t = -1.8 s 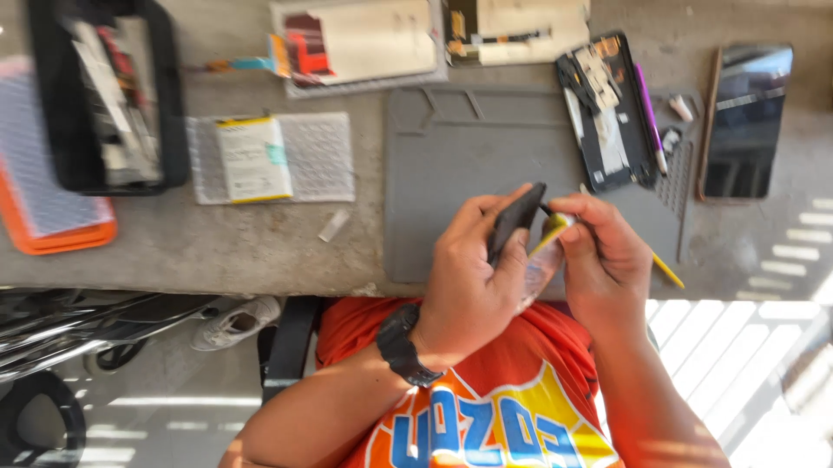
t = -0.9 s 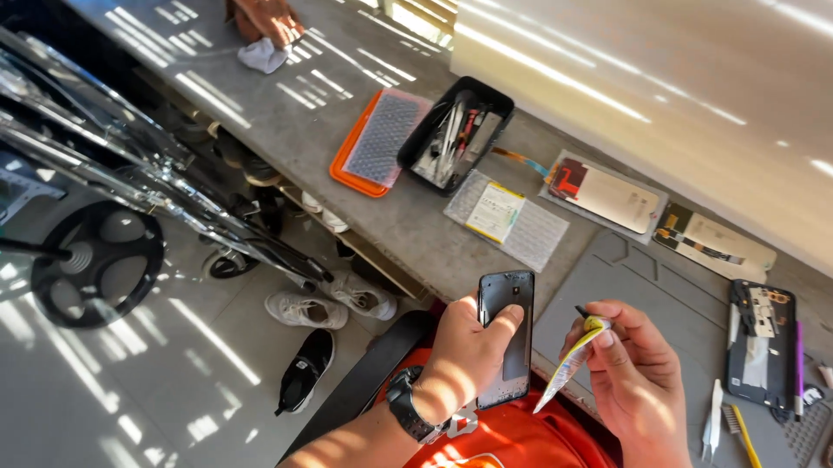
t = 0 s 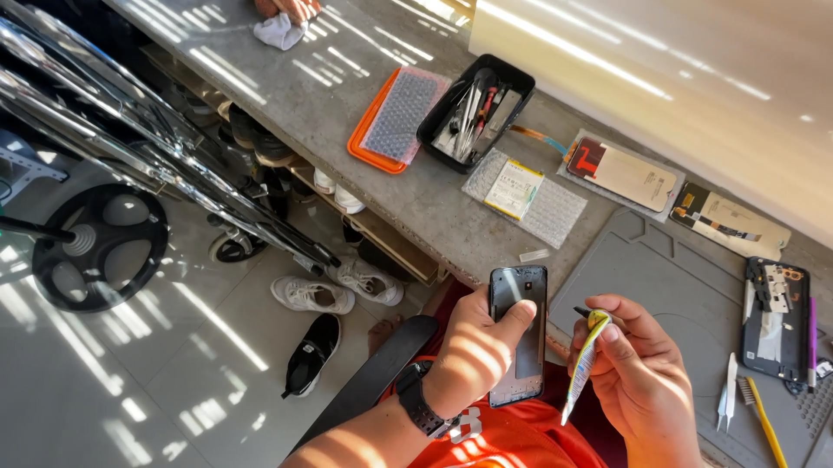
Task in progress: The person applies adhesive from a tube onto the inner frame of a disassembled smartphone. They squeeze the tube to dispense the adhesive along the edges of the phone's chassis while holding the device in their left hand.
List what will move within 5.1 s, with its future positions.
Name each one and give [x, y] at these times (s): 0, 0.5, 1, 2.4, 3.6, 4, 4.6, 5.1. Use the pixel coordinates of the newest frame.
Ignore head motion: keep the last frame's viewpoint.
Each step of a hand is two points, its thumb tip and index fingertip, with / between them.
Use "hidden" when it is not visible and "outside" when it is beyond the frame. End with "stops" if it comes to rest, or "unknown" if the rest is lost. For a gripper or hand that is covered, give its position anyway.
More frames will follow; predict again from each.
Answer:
black phone frame: [518, 335] [493, 324] [511, 302] [427, 423] [512, 351] [459, 353] [423, 357] [471, 346]
yellow adhesive tube: [583, 363] [559, 345] [564, 325] [497, 430] [580, 396] [519, 374] [471, 384] [502, 388]
left hand: [528, 305]/[515, 320] [499, 295]/[503, 302] [522, 273]/[523, 279] [434, 388]/[437, 390] [522, 327]/[527, 319] [465, 322]/[460, 341] [433, 343]/[434, 335] [474, 341]/[479, 336]
right hand: [606, 326]/[591, 303] [575, 310]/[559, 287] [587, 289]/[567, 268] [516, 397]/[502, 360] [605, 361]/[591, 331] [542, 333]/[524, 317] [487, 339]/[474, 326] [526, 350]/[513, 333]

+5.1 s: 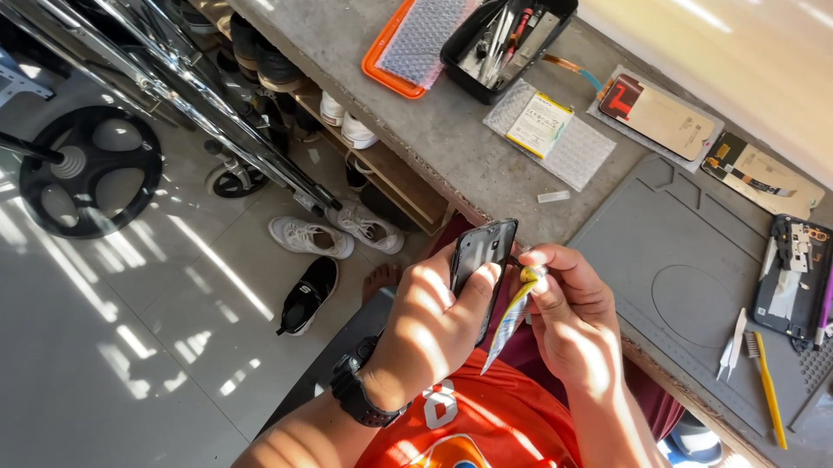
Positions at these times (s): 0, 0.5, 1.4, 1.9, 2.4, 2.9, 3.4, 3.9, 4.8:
black phone frame: [483, 273] [490, 272] [539, 271] [587, 261] [629, 247] [642, 256] [648, 269] [656, 270] [667, 276]
yellow adhesive tube: [510, 316] [515, 317] [552, 325] [578, 322] [628, 301] [639, 315] [644, 323] [651, 322] [661, 326]
left hand: [488, 266]/[491, 266] [495, 265]/[496, 275] [547, 270]/[555, 252] [591, 266]/[609, 231] [629, 249]/[649, 222] [637, 260]/[662, 228] [647, 273]/[670, 241] [655, 275]/[680, 242] [662, 281]/[689, 249]
right hand: [539, 280]/[527, 263] [541, 279]/[529, 267] [585, 293]/[569, 276] [609, 295]/[599, 280] [650, 290]/[648, 274] [662, 307]/[659, 288] [667, 310]/[664, 295] [672, 314]/[667, 299] [689, 318]/[677, 303]

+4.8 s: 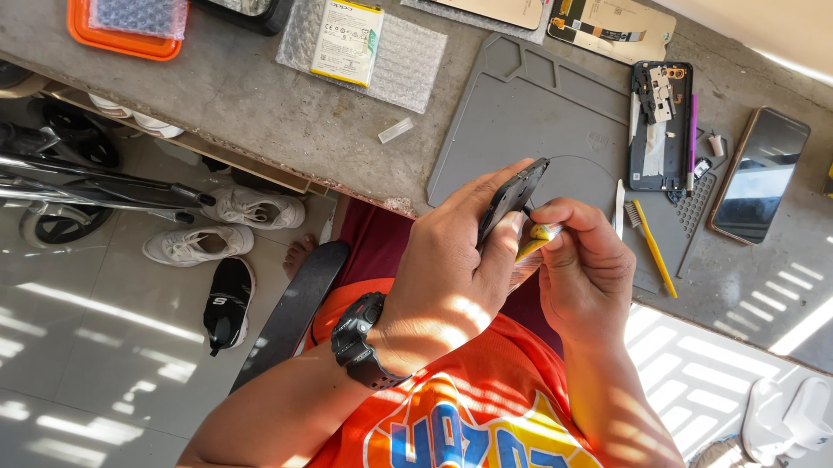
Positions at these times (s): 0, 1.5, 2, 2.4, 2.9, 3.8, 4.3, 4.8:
black phone frame: [510, 207] [526, 205] [526, 205] [502, 194] [505, 202] [513, 202] [530, 196] [543, 205]
yellow adhesive tube: [531, 250] [539, 251] [537, 253] [535, 275] [537, 286] [541, 286] [545, 296] [551, 285]
left hand: [505, 217]/[528, 164] [526, 213]/[542, 164] [528, 213]/[542, 161] [517, 194]/[511, 203] [513, 189]/[513, 200] [520, 187]/[523, 198] [539, 190]/[548, 163] [550, 214]/[565, 169]
right hand: [554, 233]/[542, 217] [565, 234]/[554, 213] [562, 234]/[551, 215] [564, 241]/[551, 219] [558, 258]/[553, 227] [567, 261]/[555, 239] [577, 266]/[564, 250] [579, 260]/[570, 244]

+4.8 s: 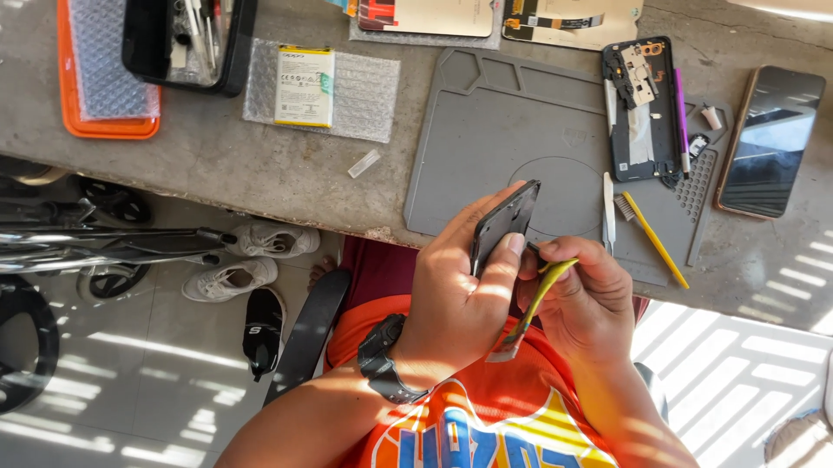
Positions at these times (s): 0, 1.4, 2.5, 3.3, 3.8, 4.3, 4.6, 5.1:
black phone frame: [502, 230] [515, 234] [514, 231] [517, 230] [516, 228] [513, 227] [480, 223] [504, 203]
yellow adhesive tube: [534, 302] [529, 299] [528, 298] [529, 301] [530, 305] [532, 306] [592, 310] [560, 299]
left hand: [509, 239]/[520, 189] [519, 243]/[532, 192] [521, 240]/[530, 188] [524, 239]/[531, 185] [526, 239]/[528, 185] [524, 239]/[528, 190] [481, 194]/[489, 170] [457, 171]/[493, 152]
right hand: [559, 273]/[548, 257] [558, 273]/[546, 257] [556, 273]/[545, 254] [558, 275]/[545, 258] [558, 275]/[547, 259] [561, 279]/[550, 261] [586, 289]/[579, 253] [590, 278]/[584, 254]

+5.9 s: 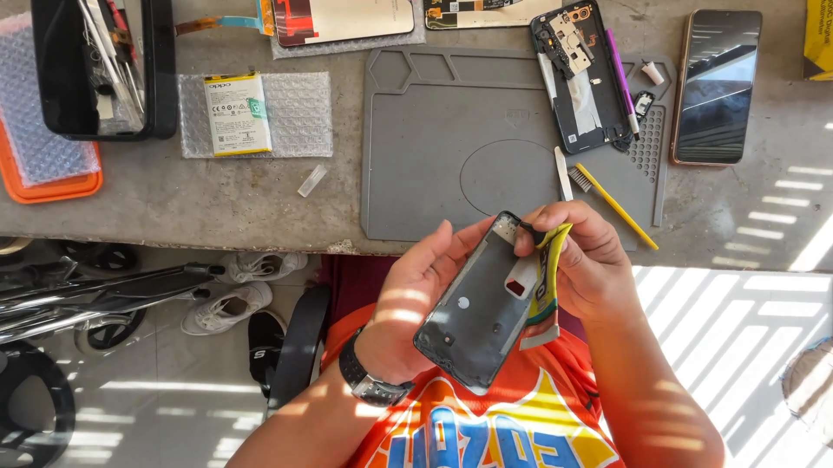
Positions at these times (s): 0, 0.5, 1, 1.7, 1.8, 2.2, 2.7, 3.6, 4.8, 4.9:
black phone frame: [483, 302] [478, 293] [484, 288] [506, 307] [509, 310] [511, 310] [511, 310] [509, 314] stops
yellow adhesive tube: [545, 286] [538, 288] [533, 328] [524, 329] [526, 331] [532, 335] [530, 334] [532, 334] [535, 326] [537, 324]
left hand: [449, 226]/[502, 224] [454, 232]/[499, 218] [464, 239]/[502, 223] [498, 257]/[537, 241] [499, 258]/[538, 240] [502, 258]/[541, 241] [503, 262]/[542, 243] [504, 267]/[543, 247] stops
right hand: [560, 241]/[544, 228] [558, 249]/[543, 235] [571, 292]/[552, 269] [557, 299]/[542, 288] [561, 304]/[546, 288] [562, 304]/[549, 291] [559, 306]/[547, 294] [566, 305]/[554, 289] [572, 294]/[555, 279] [572, 294]/[556, 279]

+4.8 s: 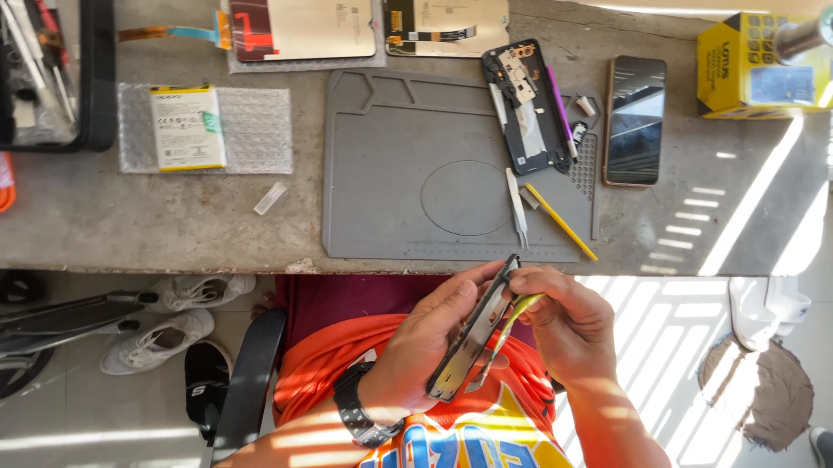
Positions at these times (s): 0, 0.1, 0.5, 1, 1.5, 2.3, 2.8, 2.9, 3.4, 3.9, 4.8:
black phone frame: [474, 329] [474, 329] [479, 329] [488, 327] stops
yellow adhesive tube: [501, 335] [503, 333] [507, 333] [521, 330] [527, 327] [522, 322] [519, 317] [519, 316] [517, 313] [520, 306] [590, 270]
left hand: [472, 283]/[506, 265] [473, 284]/[506, 266] [480, 284]/[511, 264] [492, 283]/[523, 264] [493, 284]/[525, 266] [486, 287]/[516, 266] [483, 290]/[510, 266] stops
right hand: [534, 303]/[517, 290] [533, 303]/[518, 290] [541, 301]/[520, 288] [553, 296]/[535, 285] [557, 296]/[542, 282] [548, 292]/[539, 276] [546, 287]/[536, 270] [546, 286]/[537, 269] [545, 285]/[536, 266] [549, 285]/[540, 263] [573, 284]/[568, 253]

